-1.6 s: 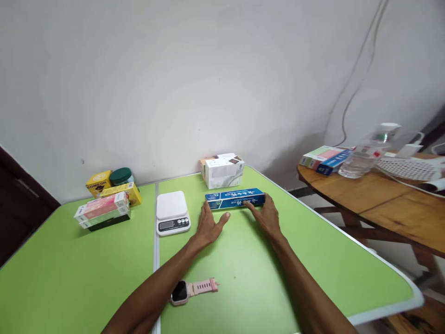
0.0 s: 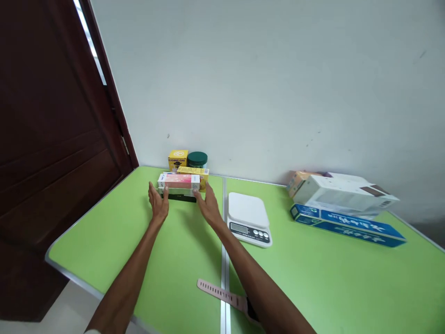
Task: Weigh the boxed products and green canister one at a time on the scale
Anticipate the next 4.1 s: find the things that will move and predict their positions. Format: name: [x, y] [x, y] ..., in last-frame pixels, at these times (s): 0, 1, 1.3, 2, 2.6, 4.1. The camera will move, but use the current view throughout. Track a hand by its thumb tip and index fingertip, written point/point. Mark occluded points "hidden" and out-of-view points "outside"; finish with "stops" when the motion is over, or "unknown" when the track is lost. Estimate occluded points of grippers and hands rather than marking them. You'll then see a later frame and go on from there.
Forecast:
pink and white toothpaste box: [179, 181] [250, 206] [249, 206] [286, 213] [385, 243] [352, 219]
left hand: [168, 185]/[152, 180] [233, 219]/[220, 199] [220, 210]/[207, 197] [268, 236]/[248, 207] [378, 276]/[322, 225] unknown
right hand: [195, 188]/[204, 180] [271, 216]/[275, 208] unknown

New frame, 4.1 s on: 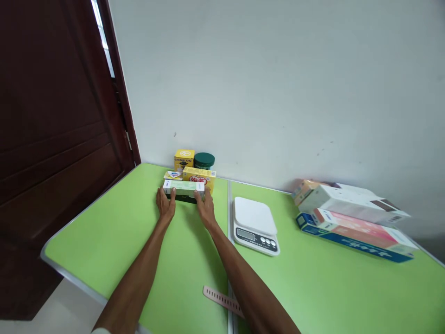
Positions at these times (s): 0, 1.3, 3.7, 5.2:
light green and white toothpaste box: [184, 187] [370, 224] stops
black and white toothpaste box: [184, 199] [184, 199] [183, 197] [258, 214]
right hand: [196, 190]/[200, 183] [297, 232]/[290, 220] [194, 196]/[197, 190] [307, 235]/[299, 225]

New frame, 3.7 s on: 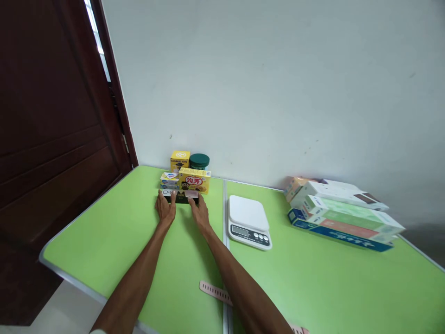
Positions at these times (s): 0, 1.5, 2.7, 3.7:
black and white toothpaste box: [179, 197] [250, 210] [364, 201] [360, 205]
left hand: [173, 191]/[161, 188] [217, 208]/[203, 196] [359, 219]/[324, 190] [183, 189]/[176, 183]
right hand: [190, 195]/[193, 189] [295, 228]/[289, 219] unknown

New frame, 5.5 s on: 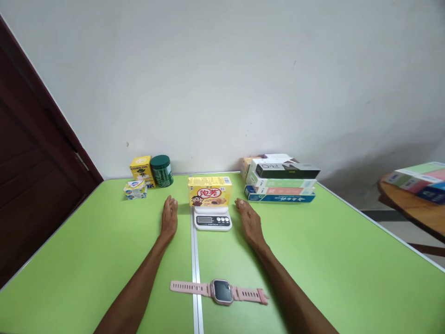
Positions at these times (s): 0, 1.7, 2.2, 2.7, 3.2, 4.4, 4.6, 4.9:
small white and yellow soap box: [136, 189] [136, 189] [136, 189] [137, 190] [139, 206] [211, 196] stops
right hand: [241, 202]/[234, 199] [330, 213]/[345, 208] [167, 211]/[167, 202] [139, 195]/[147, 183] unknown

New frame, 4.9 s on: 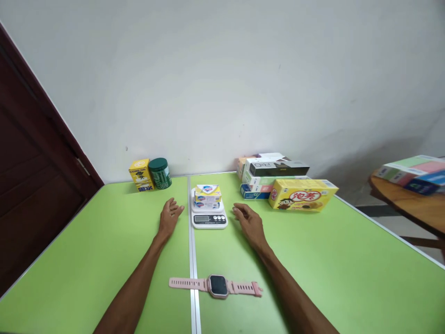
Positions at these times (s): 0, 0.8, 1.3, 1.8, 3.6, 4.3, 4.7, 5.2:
small white and yellow soap box: [207, 196] [213, 195] [261, 199] stops
green canister: [160, 173] [160, 173] [160, 173] [160, 173] [153, 190] [208, 185] stops
left hand: [183, 206]/[176, 199] [213, 205]/[207, 194] [256, 211]/[247, 199] [263, 212]/[252, 195] [168, 198]/[150, 195] [218, 202]/[197, 188] [173, 200]/[167, 199] [208, 204]/[186, 185]
right hand: [233, 207]/[232, 206] [221, 203]/[223, 190] [270, 205]/[270, 194] [275, 209]/[280, 202] [166, 192]/[166, 192] [220, 198]/[219, 193] [240, 208]/[237, 205] [225, 196]/[227, 188]

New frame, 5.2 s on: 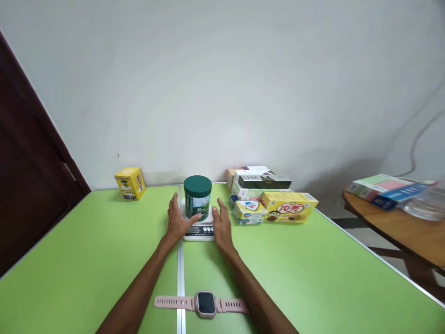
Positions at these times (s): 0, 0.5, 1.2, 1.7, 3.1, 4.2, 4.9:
green canister: [197, 197] [226, 205] [317, 226] stops
yellow cube-shaped box: [130, 184] [130, 184] [130, 184] [130, 184] [139, 208] [197, 200] [195, 195]
left hand: [198, 214]/[178, 194] [227, 224]/[213, 203] [315, 251]/[297, 215] [210, 229]/[205, 213] [149, 220]/[132, 220] [196, 227]/[175, 208] unknown
right hand: [215, 207]/[217, 199] [216, 217]/[230, 201] [304, 235]/[321, 229] [294, 248]/[313, 231] unknown

